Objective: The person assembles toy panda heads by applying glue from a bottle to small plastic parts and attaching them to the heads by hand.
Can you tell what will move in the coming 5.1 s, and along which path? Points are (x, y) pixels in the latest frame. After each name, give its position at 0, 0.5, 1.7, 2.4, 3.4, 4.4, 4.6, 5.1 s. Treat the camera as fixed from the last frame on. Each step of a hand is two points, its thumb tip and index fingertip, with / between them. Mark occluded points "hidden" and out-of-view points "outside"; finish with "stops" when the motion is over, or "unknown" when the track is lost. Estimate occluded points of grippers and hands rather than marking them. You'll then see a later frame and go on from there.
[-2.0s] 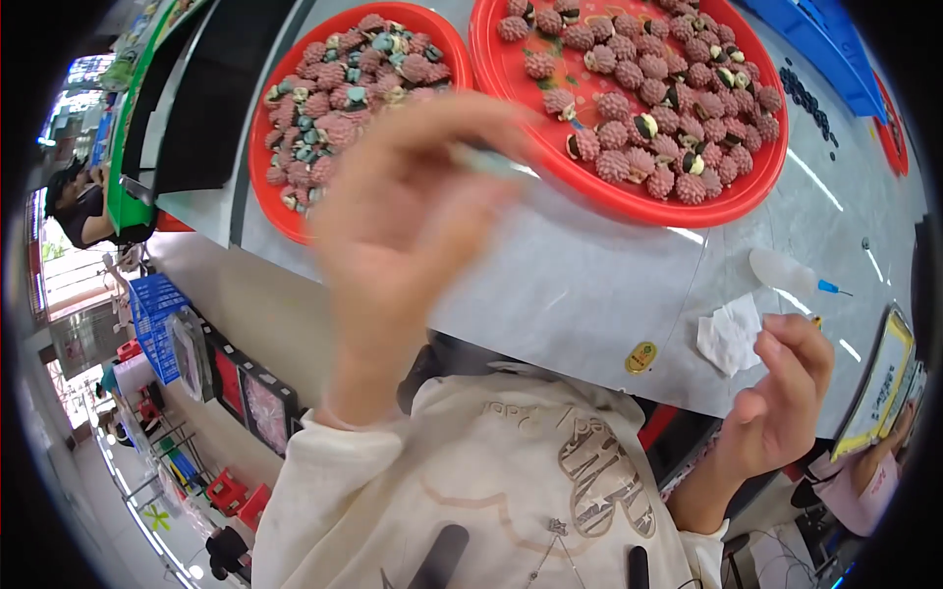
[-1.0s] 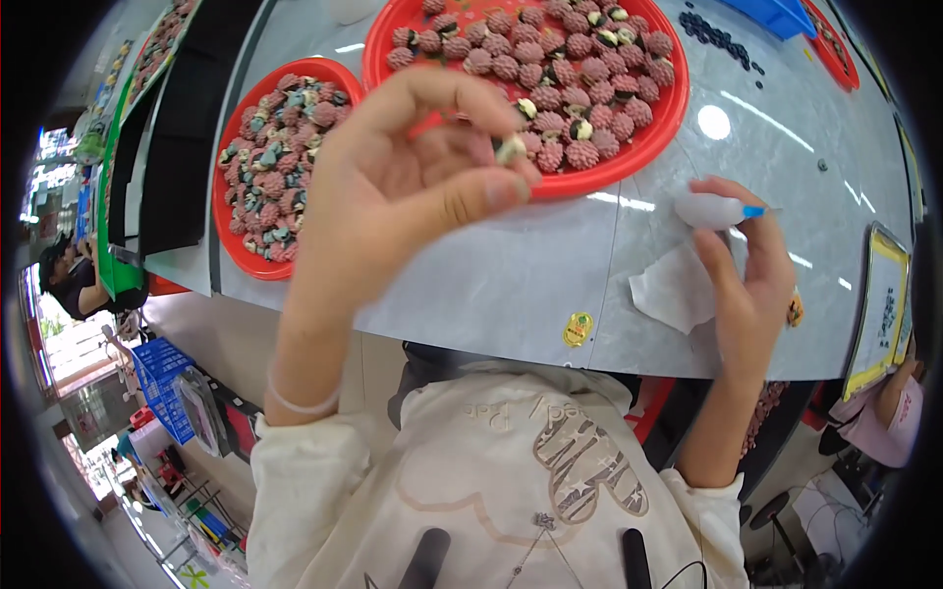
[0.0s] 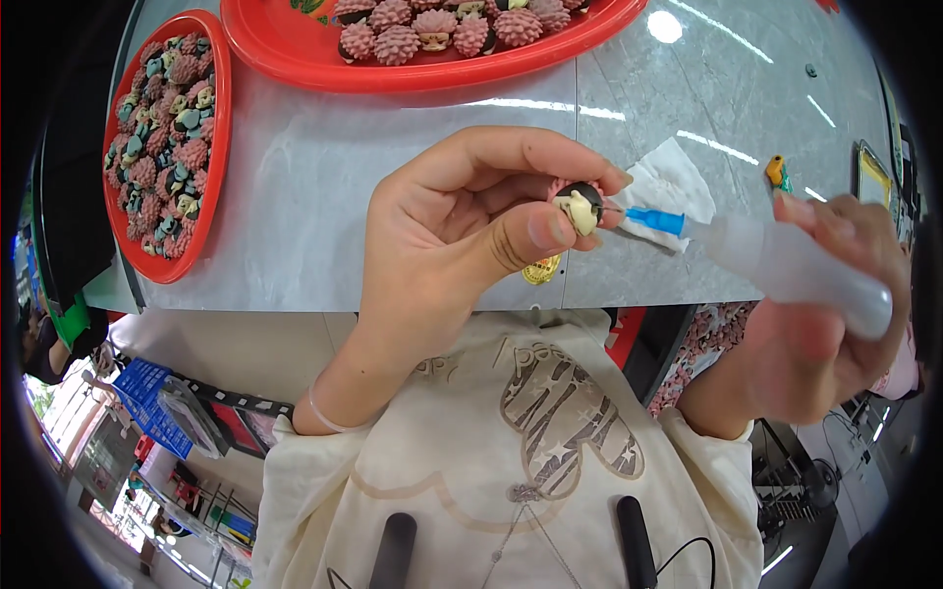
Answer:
glue bottle with blue needle tip: (796, 268) (838, 242) (721, 96) stops
pink-capped toy head: (578, 208) (579, 201) (582, 214) (606, 232) hidden hidden hidden hidden
small blue-gray toy body: hidden hidden (752, 224) (639, 237) hidden hidden hidden hidden
bunch of blue-gray toy bodies: hidden hidden hidden hidden (884, 249) (861, 225) (871, 218) (873, 238)
left hand: (581, 230)/(577, 152) (589, 225)/(580, 158) (590, 223)/(582, 164) (599, 252)/(588, 182) (322, 246)/(323, 213) (497, 245)/(502, 242) stops
right hand: (814, 328)/(826, 193) (852, 300)/(853, 197) (780, 236)/(771, 185) (647, 247)/(676, 228) (880, 290)/(880, 286) (876, 227)/(876, 228) (870, 212)/(875, 205) (872, 229)/(874, 230)

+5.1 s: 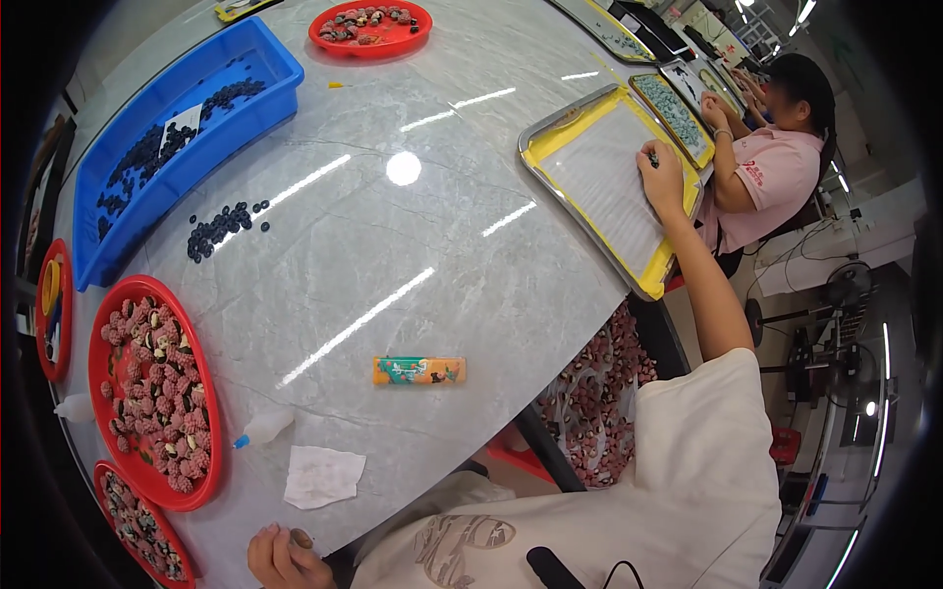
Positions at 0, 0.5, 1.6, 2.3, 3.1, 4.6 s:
bunch of blue-gray toy bodies: (653, 159) (653, 174) hidden (676, 177) (451, 217) (401, 283)
left hand: (289, 533)/(283, 536) (288, 536)/(286, 536) (291, 541)/(288, 529) (292, 543)/(291, 531) (292, 540)/(290, 529) (225, 525)/(211, 501)
right hand: (642, 156)/(646, 153) (646, 170)/(652, 169) (650, 175)/(658, 177) (662, 170)/(668, 176) (435, 175)/(436, 194) (292, 436)/(266, 408)

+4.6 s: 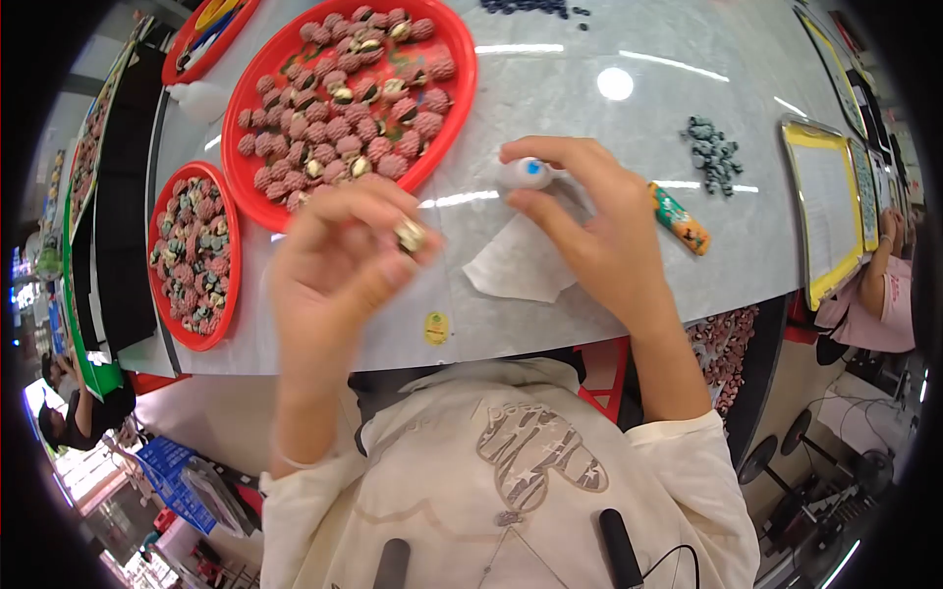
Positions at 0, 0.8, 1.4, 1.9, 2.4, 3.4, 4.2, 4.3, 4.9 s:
glue bottle with blue needle tip: (526, 174) (616, 238) (600, 241) (596, 295) (601, 188) (535, 174) stops
pink-capped toy head: (411, 236) (421, 279) (435, 284) (440, 286) (450, 288) (446, 295) (447, 292) (449, 295) (424, 291)
small blue-gray toy body: hidden hidden hidden hidden hidden (696, 187) (499, 289) (488, 295) (451, 294)
left hand: (396, 245)/(396, 205) (384, 275)/(443, 248) (421, 296)/(442, 246) (428, 293)/(451, 251) (438, 292)/(455, 256) (433, 300)/(447, 265) (431, 305)/(453, 256) (435, 306)/(452, 260) (444, 318)/(444, 261)
right hand: (534, 200)/(530, 153) (662, 251)/(626, 179) (653, 240)/(614, 181) (640, 341)/(643, 241) (621, 217)/(641, 159) (704, 201)/(708, 169) (496, 315)/(512, 267) (492, 317)/(508, 275) (470, 310)/(472, 294)

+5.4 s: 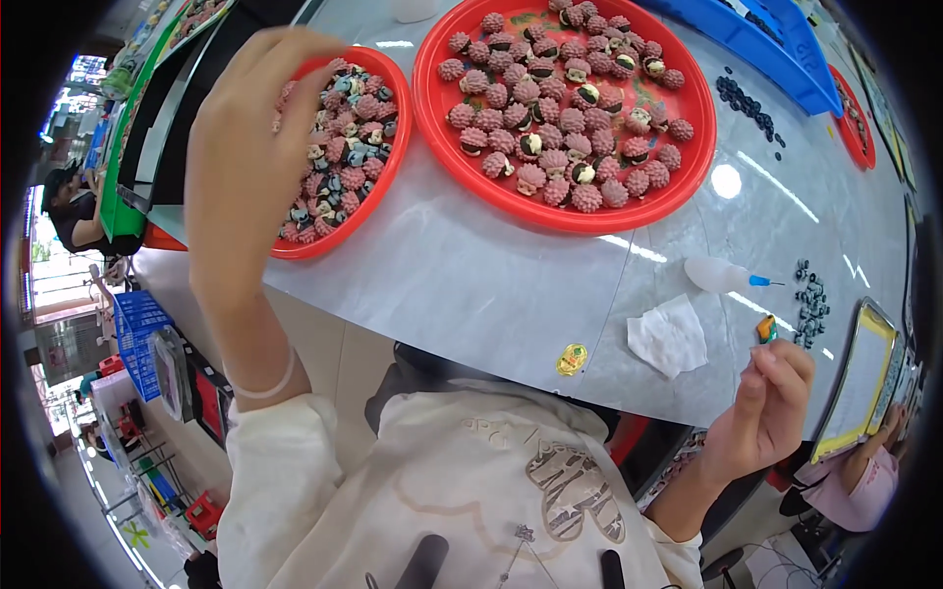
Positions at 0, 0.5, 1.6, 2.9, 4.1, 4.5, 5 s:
glue bottle with blue needle tip: (718, 274) (718, 274) (764, 373) (714, 284) (727, 293) stops
pink-capped toy head: hidden hidden (636, 337) (626, 345) (651, 348) (648, 356) (513, 225)
small blue-gray toy body: hidden hidden hidden hidden (675, 359) (663, 363) (536, 238)
left hand: (340, 82)/(351, 54) (528, 145)/(539, 119) (637, 347)/(643, 301) (622, 349)/(624, 318) (653, 355)/(646, 313) (645, 370)/(644, 331) (545, 273)/(547, 219)
right hand: (751, 376)/(760, 356) (751, 362)/(759, 351) (772, 407)/(780, 336) (714, 303)/(741, 278) (665, 379)/(699, 346) (662, 365)/(688, 361) (685, 415)/(719, 360)

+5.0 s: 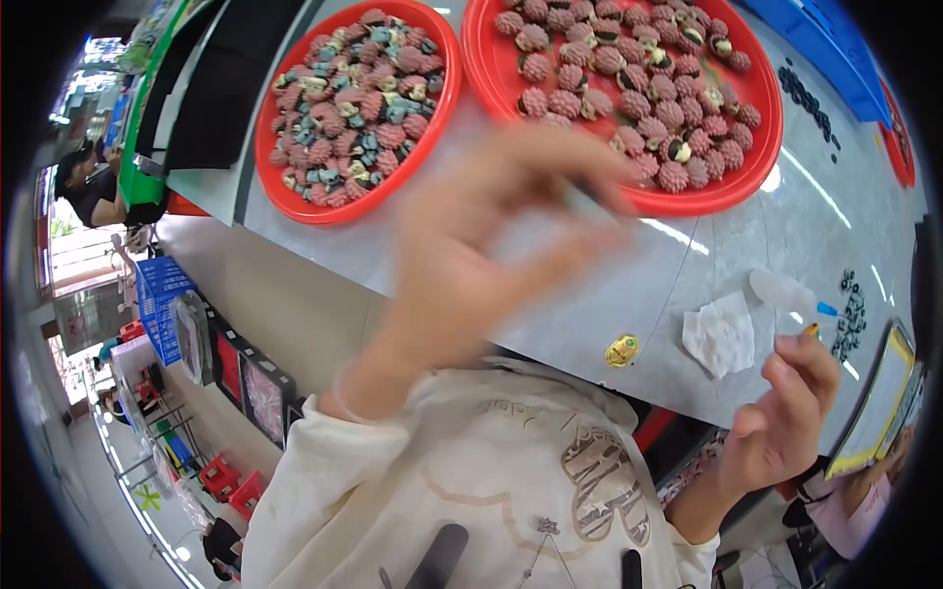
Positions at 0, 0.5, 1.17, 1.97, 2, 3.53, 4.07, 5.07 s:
glue bottle with blue needle tip: (782, 292) (782, 292) (773, 290) (798, 355) (798, 359) (787, 295) stops
pink-capped toy head: hidden hidden (653, 221) (683, 320) (682, 319) (674, 324) (695, 332) (690, 338)
small blue-gray toy body: hidden hidden hidden hidden hidden hidden (766, 361) (702, 346)
left hand: (602, 250)/(607, 187) (436, 23)/outside (651, 257)/(668, 206) (685, 331)/(692, 284) (686, 330)/(691, 283) (677, 333)/(667, 297) (706, 333)/(692, 291) (682, 361)/(687, 315)
right hand: (735, 421)/(773, 363) (798, 378)/(811, 361) (766, 295)/(780, 259) (828, 389)/(819, 318) (827, 396)/(824, 323) (844, 330)/(852, 308) (763, 378)/(781, 345) (694, 355)/(722, 347)

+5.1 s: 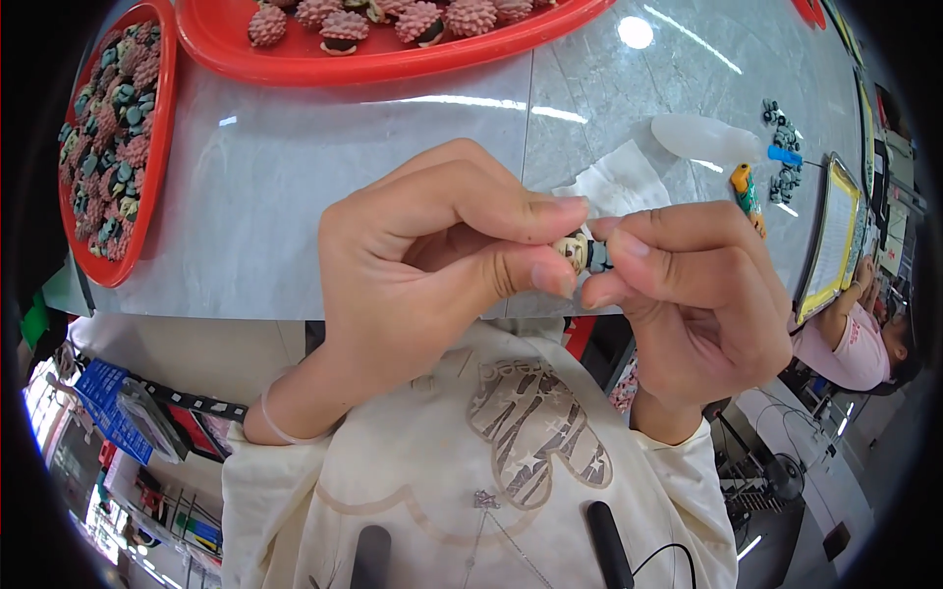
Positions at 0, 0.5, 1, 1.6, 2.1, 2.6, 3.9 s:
glue bottle with blue needle tip: (707, 140) (707, 140) (707, 140) (707, 140) (707, 140) (707, 140) (783, 259)
pink-capped toy head: (573, 250) (125, 125) hidden hidden hidden hidden hidden
small blue-gray toy body: (598, 256) (149, 113) hidden hidden hidden hidden hidden
left hand: (570, 290)/(560, 217) (177, 123)/(152, 68) (95, 134)/(70, 126) (88, 152)/(76, 110) outside outside (574, 241)/(573, 171)
right hand: (589, 272)/(630, 250) (679, 333)/(700, 238) (688, 249)/(697, 211) (657, 242)/(654, 223) (697, 258)/(696, 243) (714, 240)/(716, 224) (812, 300)/(778, 182)

